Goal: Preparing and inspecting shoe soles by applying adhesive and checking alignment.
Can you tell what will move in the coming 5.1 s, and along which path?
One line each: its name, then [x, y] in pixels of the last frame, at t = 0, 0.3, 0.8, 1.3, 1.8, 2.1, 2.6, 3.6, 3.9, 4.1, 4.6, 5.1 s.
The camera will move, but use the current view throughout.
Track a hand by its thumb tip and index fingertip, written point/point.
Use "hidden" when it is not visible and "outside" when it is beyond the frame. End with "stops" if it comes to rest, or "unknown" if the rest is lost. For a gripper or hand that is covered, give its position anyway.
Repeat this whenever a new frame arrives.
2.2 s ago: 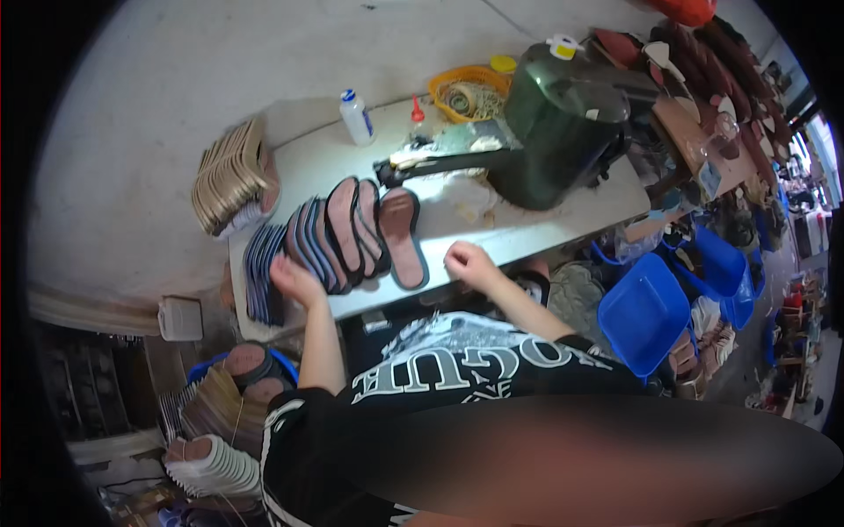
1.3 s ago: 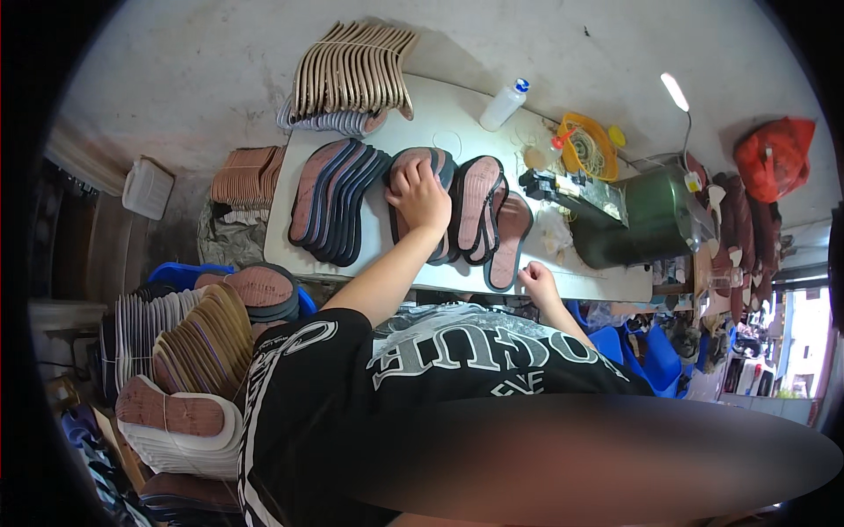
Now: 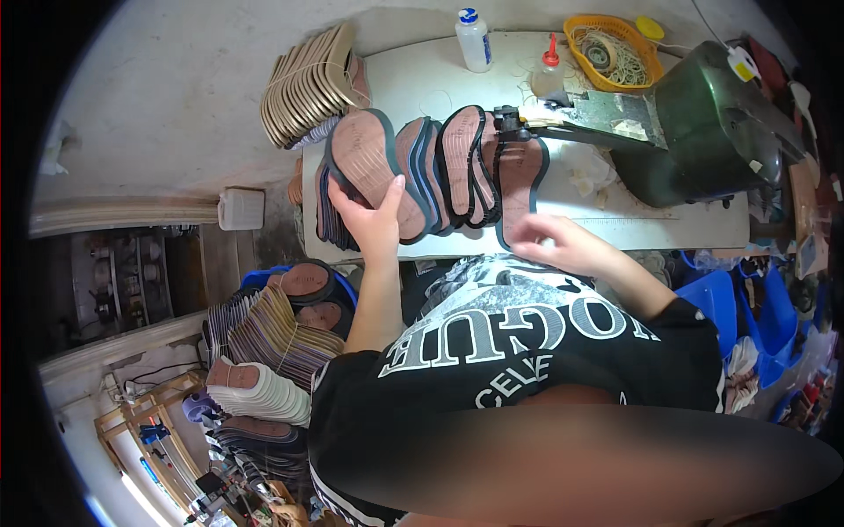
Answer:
pink insole with dark edging: [376, 174] [453, 158] [472, 165] [483, 163] [495, 165] [495, 159] [496, 155] [528, 144] [528, 129] [517, 120] [508, 116] [492, 125]
left hand: [399, 180]/[342, 168] [434, 158]/[433, 142] [458, 134]/[461, 114] [471, 123]/[493, 116] [481, 131]/[501, 121] [480, 128]/[505, 120] [475, 120]/[487, 118] [511, 90]/[513, 97] [500, 75]/[506, 89] [497, 65]/[473, 66] [520, 118]/[514, 104] [520, 119]/[503, 120]
right hand: [518, 253]/[514, 240] [471, 180]/[477, 177] [506, 160]/[493, 179] [504, 148]/[496, 153] [504, 163]/[496, 145] [510, 148]/[499, 127] [510, 149]/[511, 162] [547, 189]/[528, 201] [551, 158]/[526, 170] [542, 141]/[518, 149] [542, 123]/[515, 133] [544, 118]/[518, 128]

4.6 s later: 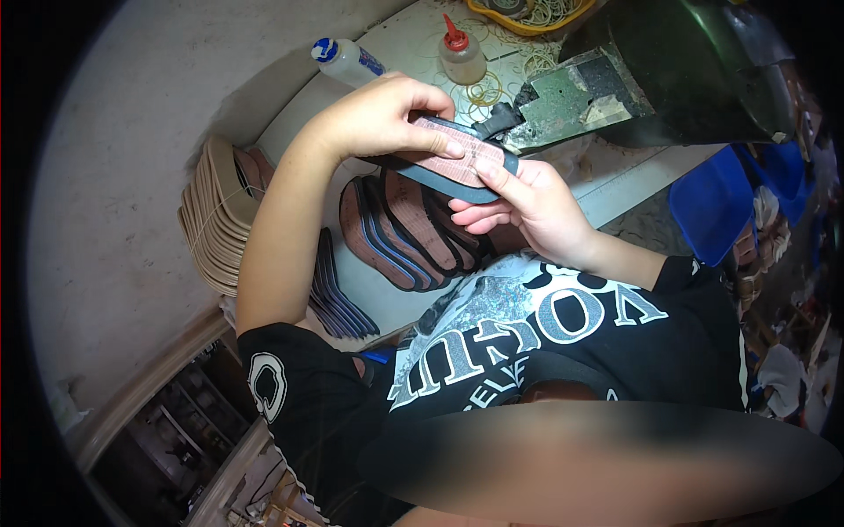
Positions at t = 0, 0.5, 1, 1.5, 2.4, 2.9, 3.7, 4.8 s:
pink insole with dark edging: [438, 153] [426, 177] [471, 225] [487, 208] [485, 264] [489, 280] [501, 292] [456, 218]
left hand: [454, 157]/[436, 130] [455, 155]/[434, 157] [474, 144]/[469, 177] [454, 145]/[439, 192] [438, 237]/[403, 199] [447, 250]/[430, 213] [500, 248]/[498, 221] [474, 160]/[466, 176]
right hand: [487, 162]/[458, 179] [486, 154]/[458, 170] [494, 208]/[481, 215] [513, 257]/[499, 248] [493, 215]/[492, 218] [485, 230]/[482, 227] [519, 249]/[518, 229] [458, 222]/[441, 236]

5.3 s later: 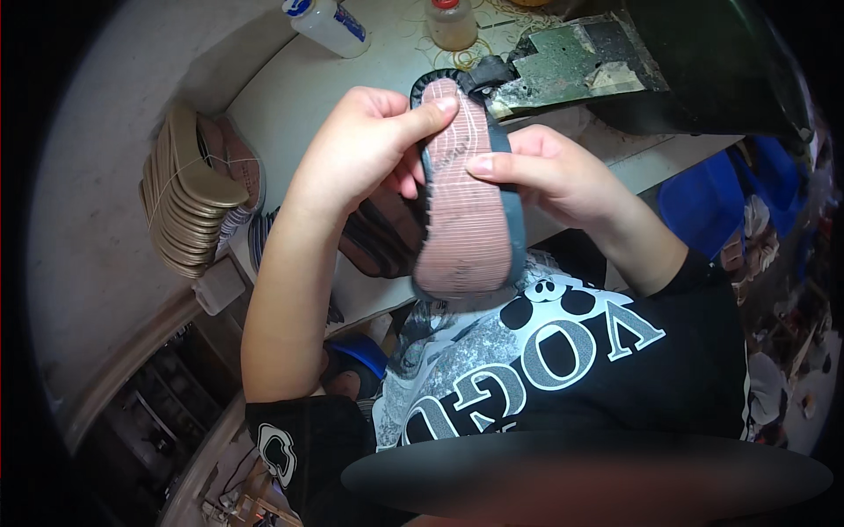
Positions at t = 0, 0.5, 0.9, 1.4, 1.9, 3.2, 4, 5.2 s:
pink insole with dark edging: [464, 184] [469, 153] [442, 132] [376, 251] [421, 281] [422, 275] [452, 147] [414, 119]
left hand: [457, 95]/[436, 141] [430, 72]/[398, 117] [438, 112]/[428, 92] [306, 165]/[352, 144] [380, 233]/[414, 197] [359, 172]/[414, 174] [406, 85]/[404, 95] [432, 112]/[414, 91]
right hand: [476, 161]/[461, 186] [496, 199]/[480, 201] [468, 149]/[451, 158] [457, 349]/[434, 290] [462, 257]/[435, 225] [463, 302]/[403, 225] [498, 203]/[480, 188] [473, 138]/[439, 154]

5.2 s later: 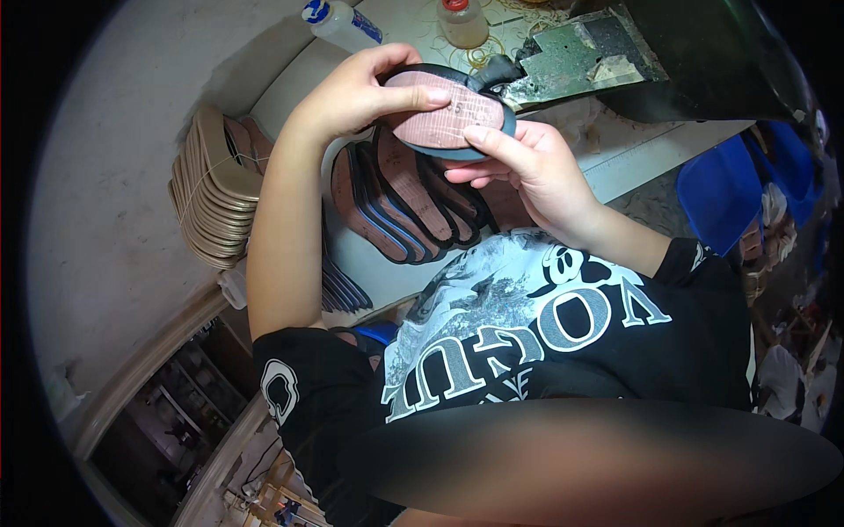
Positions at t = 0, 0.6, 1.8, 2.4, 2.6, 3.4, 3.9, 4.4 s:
pink insole with dark edging: [429, 112] [437, 158] [436, 118] [436, 206] stops
pink insole with dark edging: [360, 211] [360, 211] [360, 211] [361, 200] [346, 219] [450, 220] [420, 195] [431, 148]
left hand: [444, 105]/[428, 87] [443, 107]/[421, 124] [365, 73]/[374, 99] [365, 194]/[316, 191] [359, 205]/[291, 210] [405, 169]/[419, 137] [388, 149]/[373, 129] [368, 94]/[369, 83]
right hand: [480, 126]/[452, 142] [459, 132]/[450, 142] [488, 152]/[485, 171] [477, 241]/[504, 220] [464, 248]/[471, 230] [448, 208]/[429, 200] [441, 201]/[448, 206] [493, 196]/[484, 208]

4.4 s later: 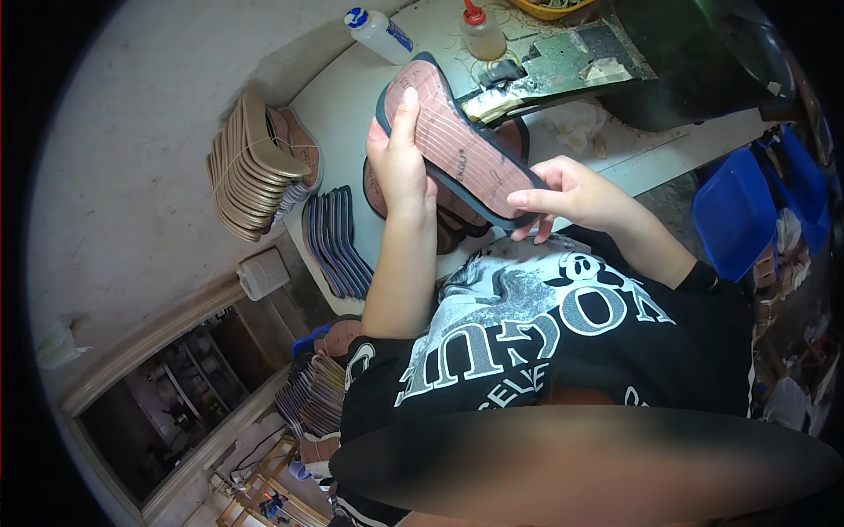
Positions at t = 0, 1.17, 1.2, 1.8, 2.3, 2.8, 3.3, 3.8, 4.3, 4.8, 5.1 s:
pink insole with dark edging: [458, 145] [471, 164] [475, 163] [493, 132] [485, 122] [483, 127] [472, 111] [465, 113] [438, 122] [451, 173] [498, 167]
left hand: [405, 94]/[406, 85] [432, 121]/[429, 112] [436, 120]/[431, 113] [444, 75]/[454, 80] [432, 64]/[442, 75] [442, 66]/[451, 73] [422, 53]/[432, 73] [457, 106]/[459, 83] [452, 112]/[439, 106] [472, 117]/[460, 142] [488, 103]/[478, 143]
right hand: [513, 194]/[504, 208] [477, 159]/[488, 174] [480, 155]/[490, 171] [534, 130]/[523, 153] [518, 173]/[500, 185] [518, 173]/[498, 187] [500, 143]/[478, 150] [482, 125]/[459, 126] [478, 109]/[458, 126] [488, 109]/[481, 132] [510, 167]/[504, 176]

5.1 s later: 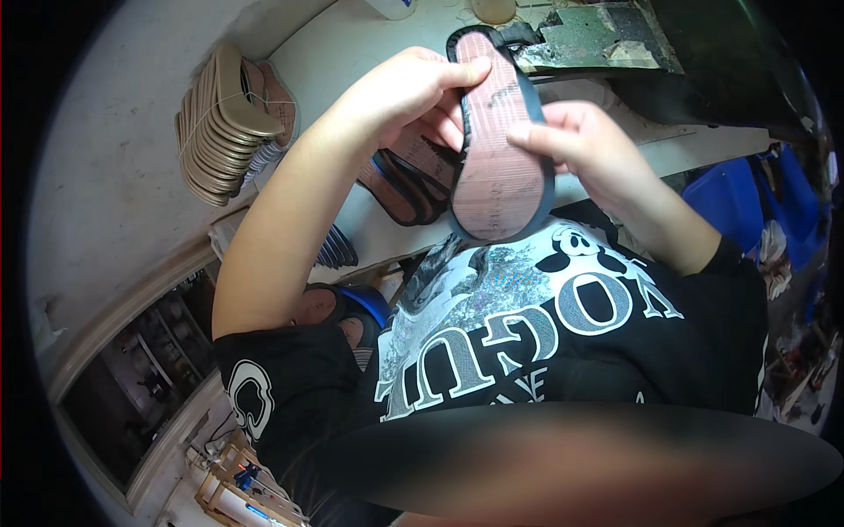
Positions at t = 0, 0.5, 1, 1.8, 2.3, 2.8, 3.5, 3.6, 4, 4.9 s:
pink insole with dark edging: [497, 134] [480, 95] [471, 89] [447, 68] [439, 93] [472, 117] [476, 153] [476, 159] [487, 178] [466, 127]
left hand: [496, 64]/[478, 106] [463, 27]/[421, 69] [469, 62]/[458, 59] [454, 56]/[444, 36] [446, 80]/[411, 78] [473, 69]/[446, 96] [468, 136]/[447, 80] [470, 144]/[445, 79] [485, 172]/[447, 95] [463, 74]/[452, 94]
right hand: [514, 137]/[504, 146] [510, 129]/[500, 132] [491, 137]/[473, 141] [488, 78]/[462, 94] [488, 74]/[460, 88] [476, 116]/[468, 106] [497, 125]/[502, 103] [505, 125]/[510, 105] [515, 123]/[505, 110] [459, 146]/[442, 153]

